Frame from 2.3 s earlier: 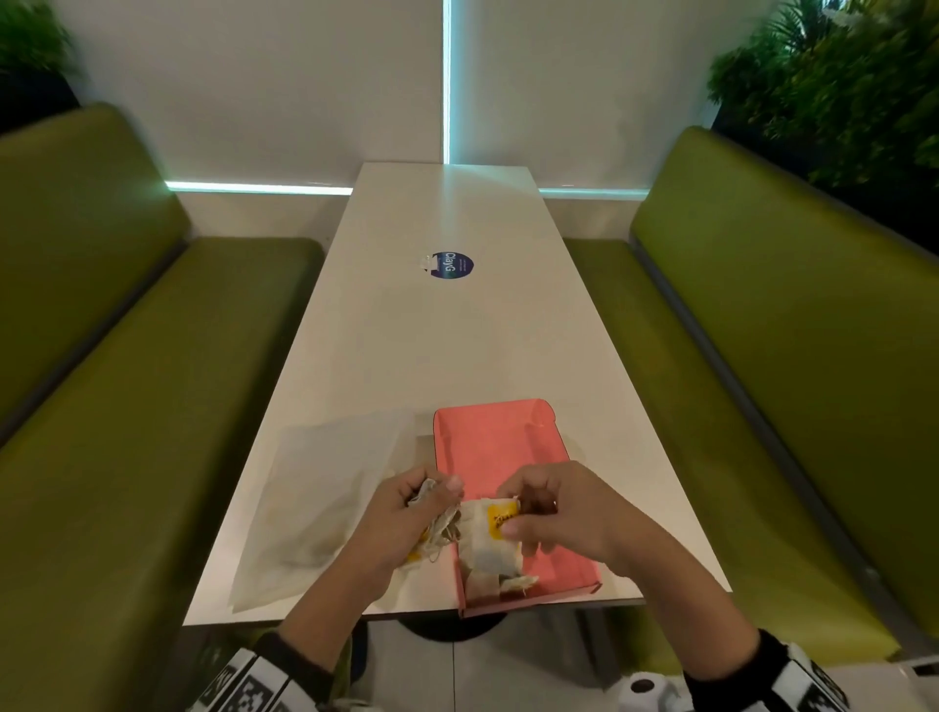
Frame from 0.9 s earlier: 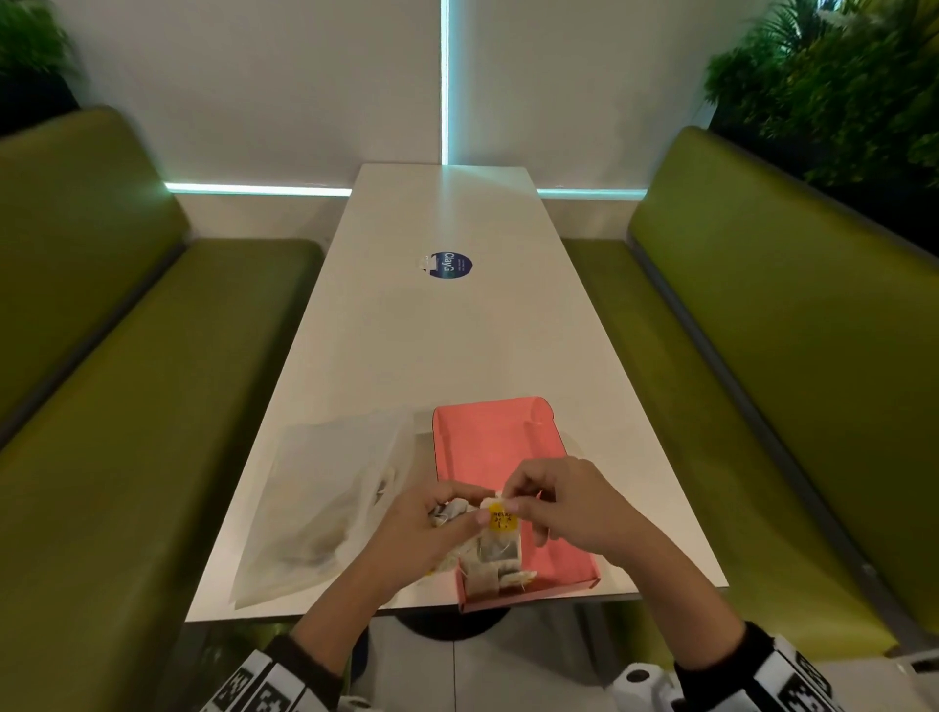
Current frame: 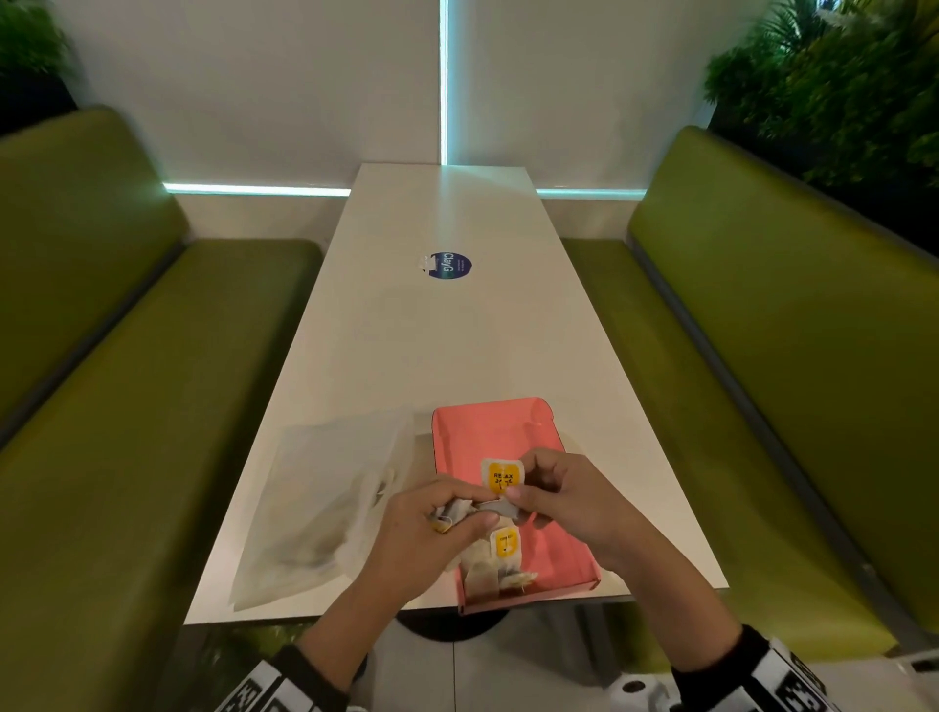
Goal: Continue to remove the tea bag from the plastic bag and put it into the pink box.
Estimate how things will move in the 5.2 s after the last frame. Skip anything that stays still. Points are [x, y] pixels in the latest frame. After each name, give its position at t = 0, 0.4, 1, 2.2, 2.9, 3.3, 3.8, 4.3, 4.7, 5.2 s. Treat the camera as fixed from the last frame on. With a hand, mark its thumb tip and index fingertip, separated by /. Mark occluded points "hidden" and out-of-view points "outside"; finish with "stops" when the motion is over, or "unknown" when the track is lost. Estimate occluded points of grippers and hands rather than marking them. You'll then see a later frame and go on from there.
tea bag with yellow tag: [502, 486] [518, 473] [520, 467] [513, 463] [535, 502] [555, 545] [519, 572] [515, 566] [510, 562] [509, 561]
bunch of tea bags: [452, 515] [443, 512] [452, 518] [457, 517] [485, 521] [501, 551] [492, 535] [443, 547] [451, 571] [452, 572]
left hand: [495, 519]/[496, 496] [481, 505]/[485, 497] [485, 516]/[493, 515] [497, 513]/[492, 509] [523, 532]/[515, 509] [516, 552]/[497, 536] [504, 527]/[496, 526] [472, 550]/[447, 522] [486, 582]/[455, 516] [484, 580]/[451, 509]
right hand: [504, 491]/[507, 489] [517, 474]/[518, 472] [522, 468]/[514, 462] [518, 464]/[514, 460] [517, 513]/[535, 512] [546, 550]/[550, 538] [513, 574]/[516, 576] [507, 579]/[525, 554] [498, 575]/[520, 550] [493, 568]/[522, 530]

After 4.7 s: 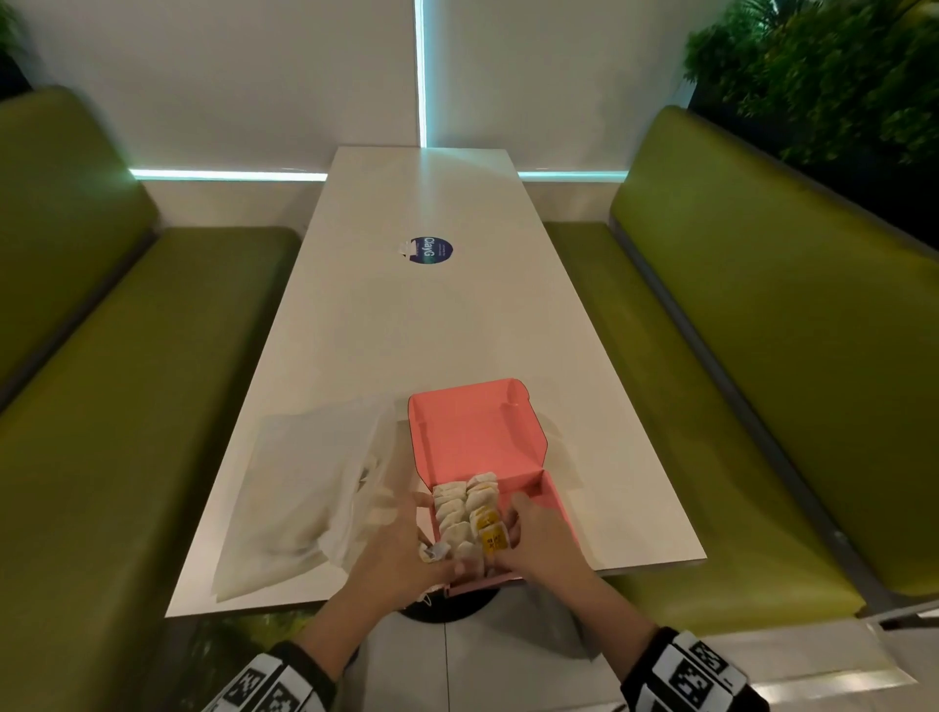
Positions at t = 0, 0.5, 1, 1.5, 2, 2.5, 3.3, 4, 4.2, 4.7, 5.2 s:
tea bag with yellow tag: hidden hidden hidden hidden hidden [454, 498] [475, 480] [493, 504] [501, 486] [490, 494] [479, 476]
bunch of tea bags: [434, 553] [436, 554] [438, 553] [436, 553] [433, 552] [435, 521] [423, 525] [405, 512] [452, 516] [445, 504] [429, 487]
left hand: [470, 562]/[438, 499] [468, 560]/[434, 492] [474, 556]/[436, 487] [470, 558]/[436, 489] [474, 550]/[433, 487] [439, 444]/[452, 480] [469, 502]/[464, 487] [453, 479]/[429, 500] [498, 531]/[484, 518] [488, 492]/[487, 495] [471, 473]/[472, 482]
right hand: [482, 555]/[503, 530] [477, 549]/[505, 510] [479, 529]/[495, 499] [478, 535]/[495, 498] [484, 534]/[495, 495] [442, 517]/[454, 489] [492, 468]/[488, 465] [506, 487]/[503, 482] [520, 467]/[519, 464] [500, 475]/[501, 467] [485, 481]/[487, 472]

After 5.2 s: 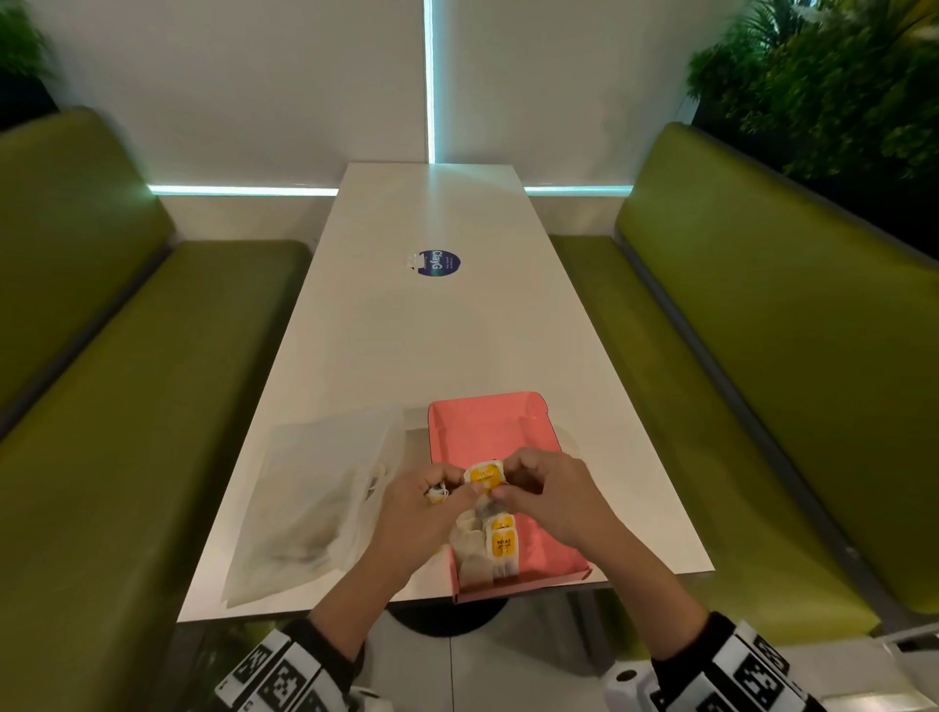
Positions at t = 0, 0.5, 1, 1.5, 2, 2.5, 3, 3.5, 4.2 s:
tea bag with yellow tag: [486, 484] [471, 474] [496, 480] [495, 481] [484, 469] [505, 454] [521, 538] [509, 559] [502, 565]
bunch of tea bags: [437, 495] [425, 486] [446, 500] [445, 500] [433, 491] [433, 489] [427, 568] [425, 579] [426, 582]
left hand: [478, 481]/[480, 490] [468, 469]/[462, 482] [484, 486]/[488, 482] [485, 482]/[486, 477] [471, 465]/[473, 465] [467, 468]/[468, 456] [455, 538]/[428, 483] [449, 555]/[433, 502] [451, 555]/[440, 514]
right hand: [492, 490]/[494, 481] [495, 491]/[496, 504] [496, 480]/[490, 462] [493, 500]/[485, 473] [480, 498]/[484, 489] [497, 466]/[511, 468] [530, 544]/[536, 536] [509, 567]/[520, 558] [490, 567]/[510, 518]

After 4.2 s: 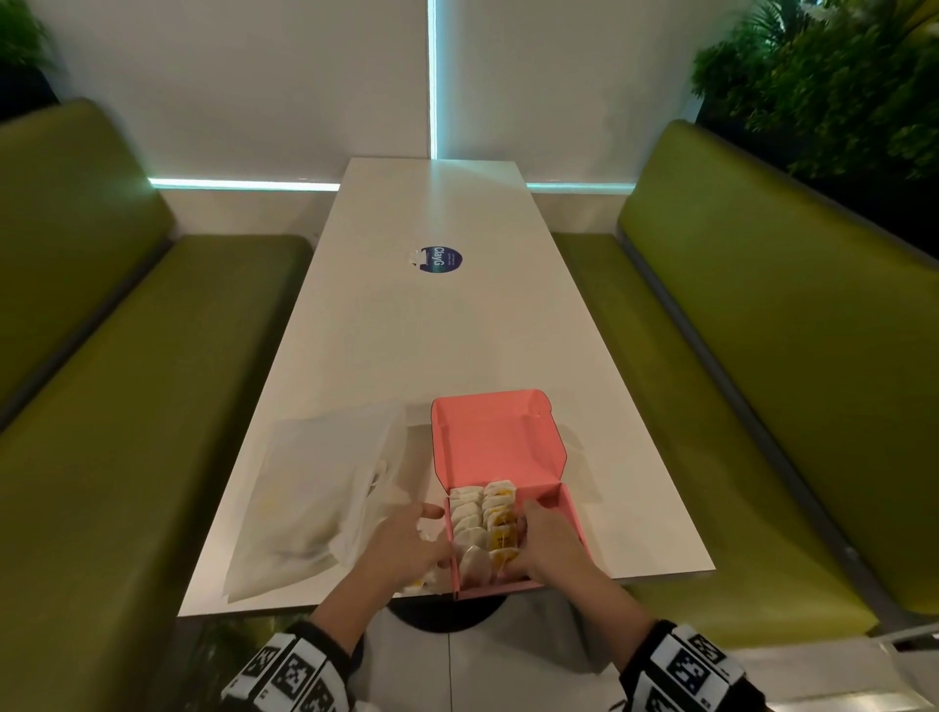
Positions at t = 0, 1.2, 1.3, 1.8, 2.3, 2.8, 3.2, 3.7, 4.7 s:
tea bag with yellow tag: hidden hidden hidden hidden hidden hidden [451, 522] [476, 497] [515, 445]
bunch of tea bags: [427, 578] [427, 578] [427, 577] [430, 579] [434, 578] [421, 554] [440, 542] [439, 544] [421, 496]
left hand: [452, 551]/[442, 511] [448, 554]/[438, 513] [448, 555]/[439, 515] [454, 547]/[442, 515] [453, 542]/[444, 516] [446, 497]/[433, 524] [418, 447]/[465, 488] [465, 480]/[473, 504] [463, 477]/[450, 489]
right hand: [491, 564]/[512, 515] [505, 568]/[518, 547] [502, 568]/[512, 548] [510, 575]/[516, 561] [493, 555]/[506, 549] [511, 538]/[515, 512] [440, 531]/[447, 505] [489, 497]/[485, 480] [514, 461]/[519, 468]

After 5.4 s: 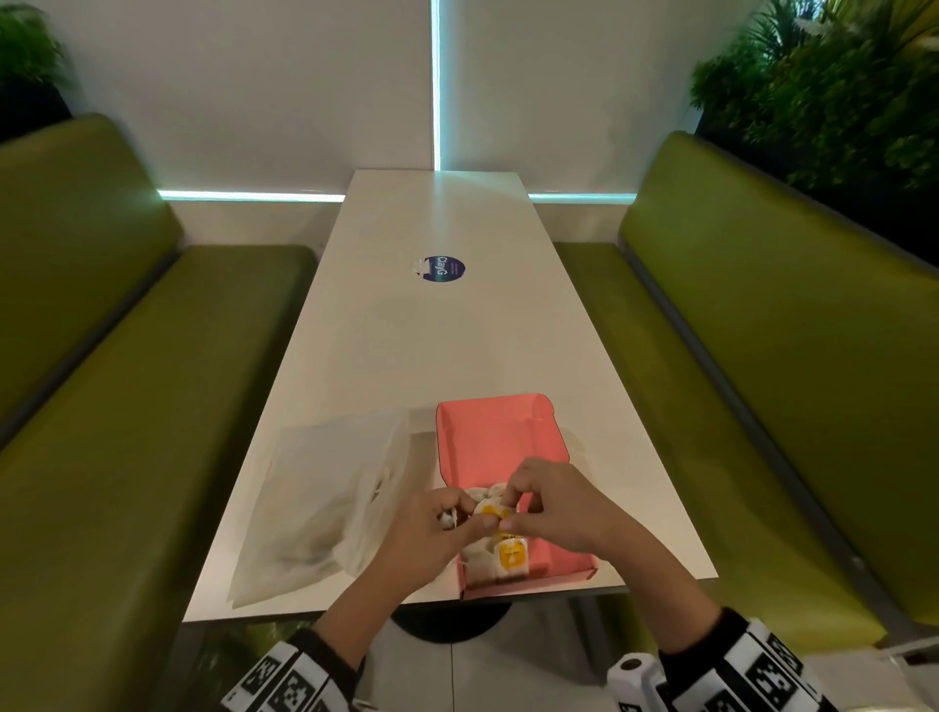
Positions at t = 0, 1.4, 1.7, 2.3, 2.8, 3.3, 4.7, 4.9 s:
tea bag with yellow tag: [493, 517] [492, 520] [491, 517] [482, 484] [472, 486] [501, 497] [482, 461] [495, 463]
bunch of tea bags: [449, 518] [448, 520] [445, 518] [436, 518] [439, 531] [454, 533] [435, 490] [448, 489]
left hand: [494, 515]/[483, 527] [491, 510]/[489, 527] [483, 508]/[487, 517] [468, 493]/[467, 487] [469, 498]/[467, 493] [495, 512]/[487, 499] [478, 459]/[475, 464] [492, 458]/[482, 462]
right hand: [495, 523]/[498, 507] [529, 468]/[530, 487] [513, 516]/[506, 460] [498, 515]/[500, 518] [494, 534]/[503, 538] [493, 508]/[488, 486] [491, 470]/[492, 456] [488, 486]/[490, 471]

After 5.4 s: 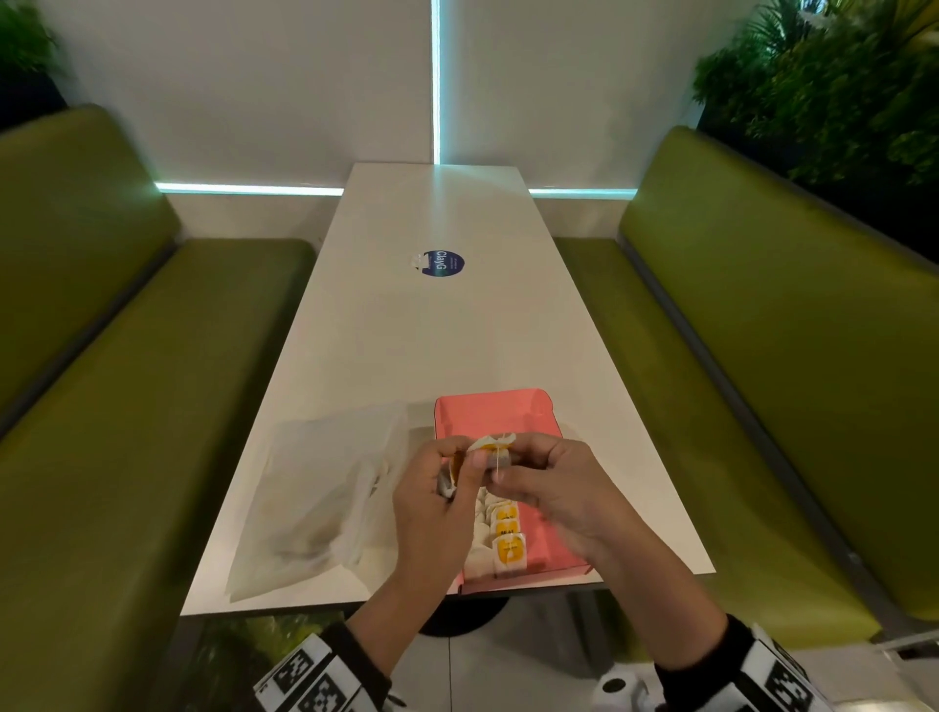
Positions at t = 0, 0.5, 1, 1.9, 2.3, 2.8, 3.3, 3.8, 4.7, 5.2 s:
tea bag with yellow tag: [491, 454] [484, 450] [500, 473] [527, 518] [520, 555] [509, 567] [505, 565] [504, 564] [504, 554] hidden
bunch of tea bags: [446, 480] [439, 473] [453, 488] [470, 520] hidden hidden hidden hidden [438, 526] [443, 556]
left hand: [480, 448]/[475, 448] [471, 448]/[470, 442] [490, 468]/[493, 473] [504, 515]/[502, 502] [496, 543]/[490, 530] [490, 534]/[488, 529] [494, 531]/[488, 522] [493, 528]/[488, 521] [478, 518]/[462, 516] [483, 559]/[457, 494]
right hand: [489, 476]/[483, 447] [479, 475]/[495, 453] [497, 457]/[497, 452] [517, 531]/[524, 520] [520, 557]/[522, 556] [507, 567]/[517, 572] [508, 562]/[512, 573] [506, 559]/[504, 563] [505, 553]/[507, 511] [491, 511]/[496, 501]

